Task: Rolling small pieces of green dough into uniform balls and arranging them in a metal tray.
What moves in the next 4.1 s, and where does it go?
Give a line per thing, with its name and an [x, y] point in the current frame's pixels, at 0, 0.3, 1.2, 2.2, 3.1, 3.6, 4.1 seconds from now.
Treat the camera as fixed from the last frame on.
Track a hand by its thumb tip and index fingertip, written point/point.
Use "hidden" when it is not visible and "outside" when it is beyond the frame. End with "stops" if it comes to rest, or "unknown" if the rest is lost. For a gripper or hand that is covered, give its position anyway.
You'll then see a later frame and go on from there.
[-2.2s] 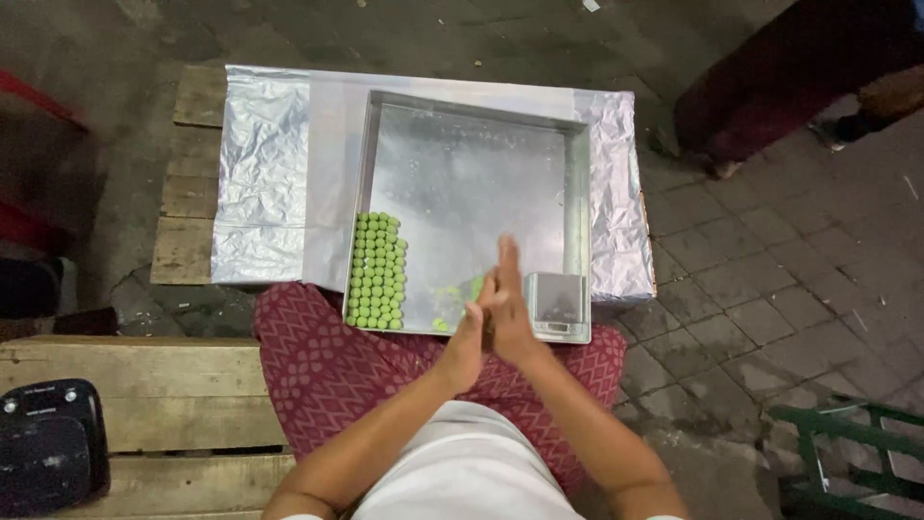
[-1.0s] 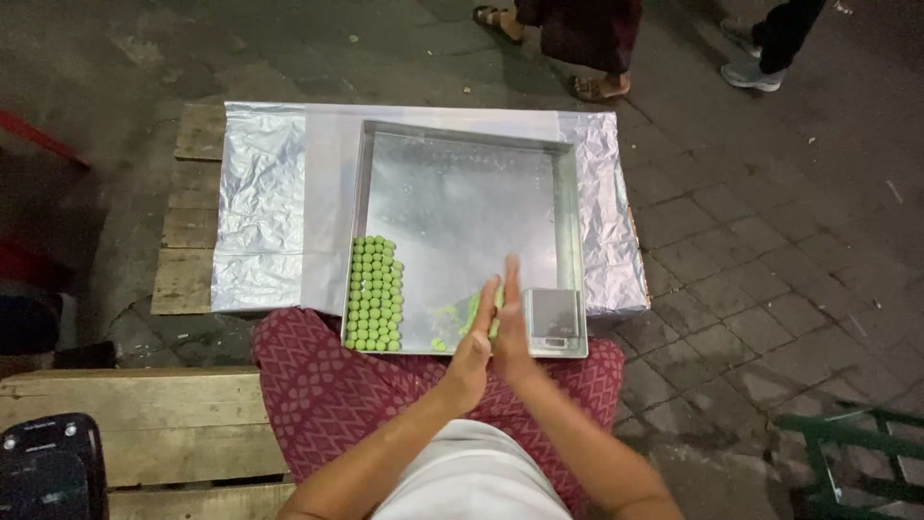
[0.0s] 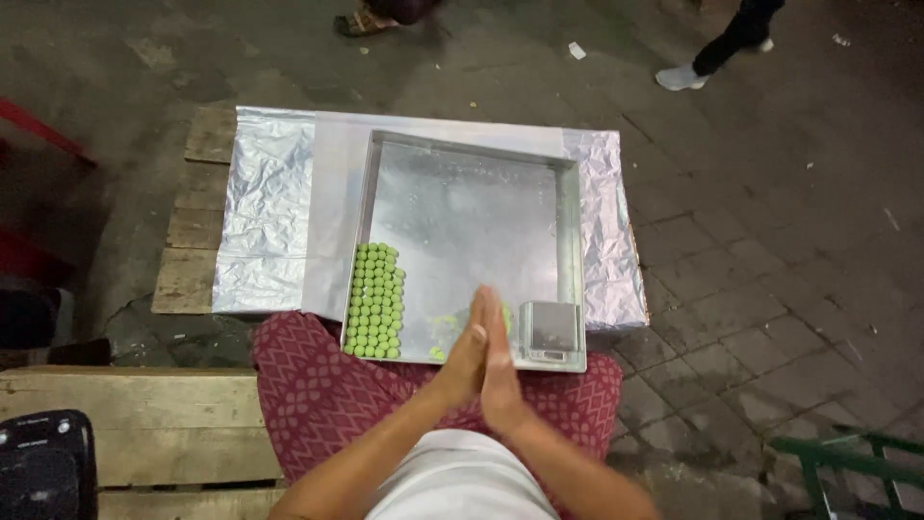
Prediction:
small green dough ball: hidden hidden [472, 346] [443, 341] [400, 260] stops
left hand: [485, 334]/[484, 293] [469, 326]/[478, 282] [442, 309]/[471, 329] [429, 349]/[426, 334] [400, 367]/[397, 354] [404, 362]/[402, 355] [472, 346]/[467, 333]
right hand: [504, 348]/[494, 297] [503, 332]/[502, 281] [454, 355]/[457, 296] [436, 349]/[438, 332] [403, 253]/[402, 256] [480, 280]/[475, 286] [491, 302]/[486, 319]

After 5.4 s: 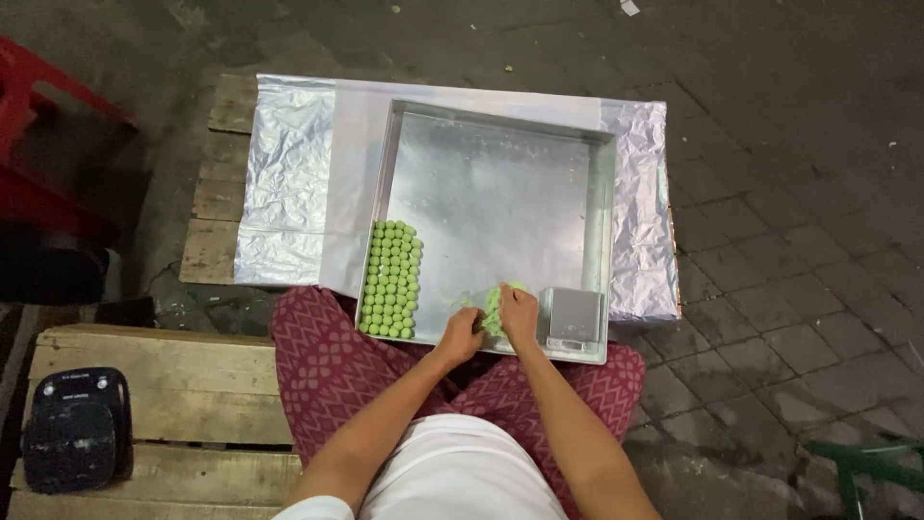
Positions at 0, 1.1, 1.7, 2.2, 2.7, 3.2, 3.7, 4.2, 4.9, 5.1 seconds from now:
small green dough piece: hidden [491, 313] [469, 322] [476, 336] [476, 323] [482, 331] [480, 329] [477, 333] [461, 323] [460, 322]
left hand: [484, 327]/[484, 316] [448, 320]/[441, 310] [467, 326]/[463, 313] [472, 333]/[476, 329] [477, 326]/[479, 318] [481, 336]/[485, 336] [473, 325]/[486, 330] [478, 339]/[483, 343] [461, 329]/[462, 316] [458, 326]/[461, 318]
right hand: [504, 287]/[502, 309] [492, 299]/[489, 308] [473, 321]/[472, 323] [478, 335]/[477, 325] [487, 322]/[482, 320] [480, 346]/[483, 322] [481, 338]/[481, 320] [484, 341]/[480, 334] [513, 326]/[513, 336] [511, 332]/[512, 329]

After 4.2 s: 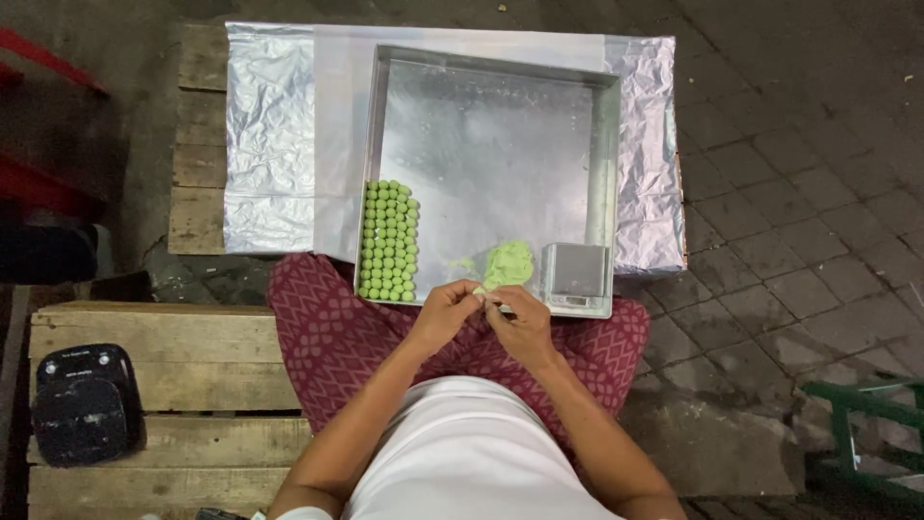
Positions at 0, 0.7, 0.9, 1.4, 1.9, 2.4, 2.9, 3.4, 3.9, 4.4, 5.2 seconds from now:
small green dough piece: [481, 292] [464, 283] [463, 282] [486, 303] [488, 293] [483, 302] [491, 291] [495, 302] [492, 289] [505, 301] [500, 305]
left hand: [483, 298]/[488, 302] [465, 289]/[465, 275] [461, 286]/[464, 277] [483, 304]/[491, 294] [485, 298]/[488, 283] [480, 295]/[485, 294] [491, 298]/[493, 284] [491, 299]/[505, 299] [490, 293]/[492, 285] [499, 300]/[504, 271] [493, 303]/[507, 317]
right hand: [489, 300]/[484, 293] [517, 284]/[517, 293] [515, 290]/[516, 287] [489, 305]/[489, 299] [488, 298]/[491, 297] [484, 306]/[478, 300] [493, 291]/[495, 295] [495, 306]/[492, 300] [501, 298]/[494, 283] [498, 303]/[498, 275] [494, 309]/[496, 307]

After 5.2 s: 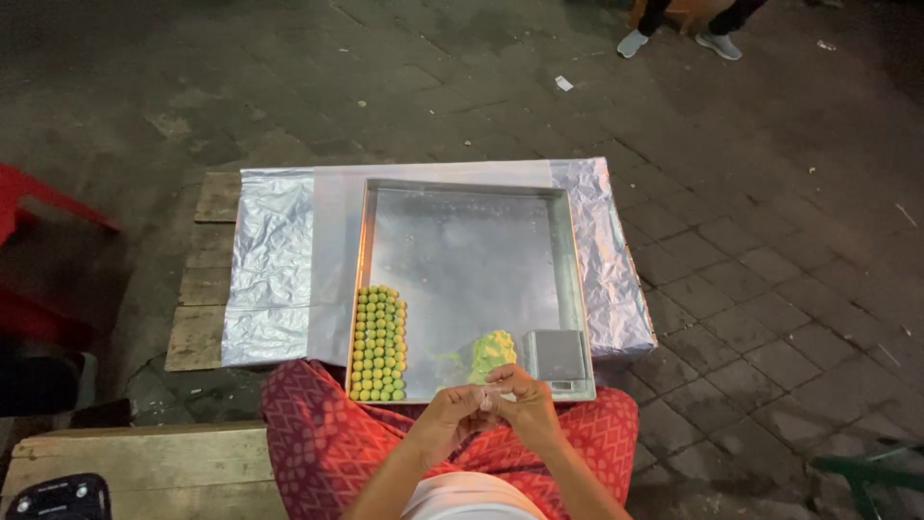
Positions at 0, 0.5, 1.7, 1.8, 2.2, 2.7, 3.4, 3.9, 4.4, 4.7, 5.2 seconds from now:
left hand: [481, 390]/[496, 404] [481, 394]/[481, 370] [472, 396]/[474, 374] [471, 394]/[474, 372] [485, 397]/[485, 370] [477, 399]/[485, 373] [485, 397]/[485, 387] [481, 389]/[470, 419] [479, 395]/[484, 389] [511, 415]/[506, 363] [448, 395]/[469, 337]
right hand: [483, 398]/[485, 395] [485, 397]/[479, 383] [478, 409]/[463, 391] [475, 404]/[461, 387] [481, 402]/[484, 399] [483, 404]/[472, 393] [496, 402]/[485, 384] [481, 404]/[476, 382] [478, 409]/[470, 380] [501, 349]/[501, 314] [476, 355]/[483, 308]

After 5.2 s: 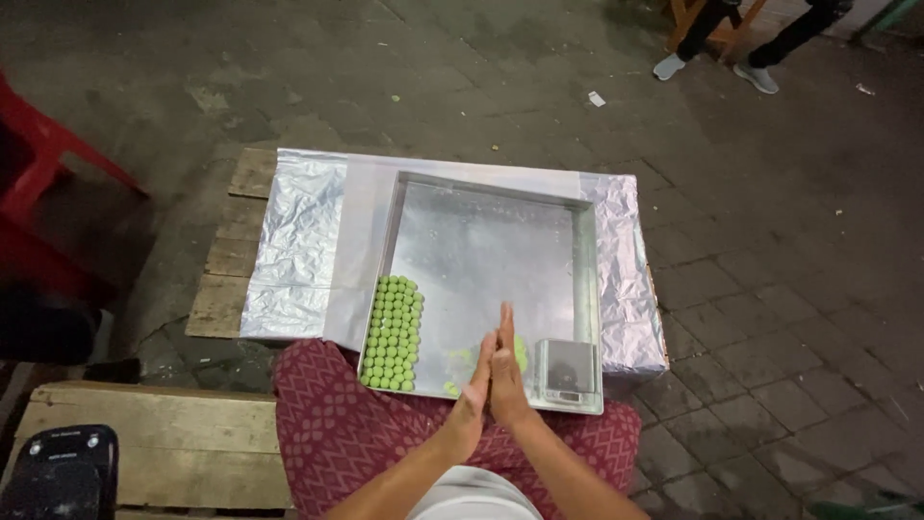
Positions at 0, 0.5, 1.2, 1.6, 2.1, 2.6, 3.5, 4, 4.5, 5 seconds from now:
left hand: [468, 387]/[490, 335] [500, 379]/[501, 318] [481, 368]/[504, 346] [473, 360]/[502, 349] [473, 354]/[487, 339] [480, 370]/[489, 347] [473, 411]/[488, 378] [460, 435]/[476, 387] [430, 433]/[439, 386] [428, 433]/[438, 384]
right hand: [498, 352]/[507, 307] [503, 378]/[509, 345] [506, 378]/[531, 316] [495, 387]/[516, 319] [466, 425]/[485, 349] [484, 406]/[491, 344] [493, 408]/[508, 356] unknown

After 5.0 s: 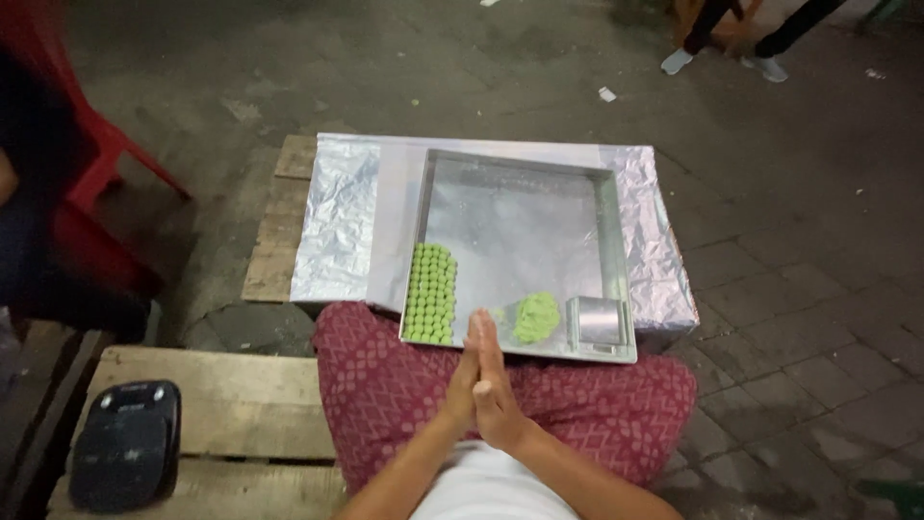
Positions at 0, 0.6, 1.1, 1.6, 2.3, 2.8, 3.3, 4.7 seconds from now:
left hand: [477, 350]/[482, 316] [525, 330]/[523, 300] [497, 353]/[489, 339] [497, 329]/[504, 309] [502, 342]/[502, 315] [497, 345]/[503, 315] [494, 342]/[499, 309] [493, 340]/[505, 336]
right hand: [493, 372]/[502, 320] [539, 316]/[540, 284] [503, 356]/[498, 324] [505, 354]/[507, 317] [525, 330]/[529, 291] [508, 339]/[522, 294] [522, 332]/[528, 290] [493, 387]/[493, 346]

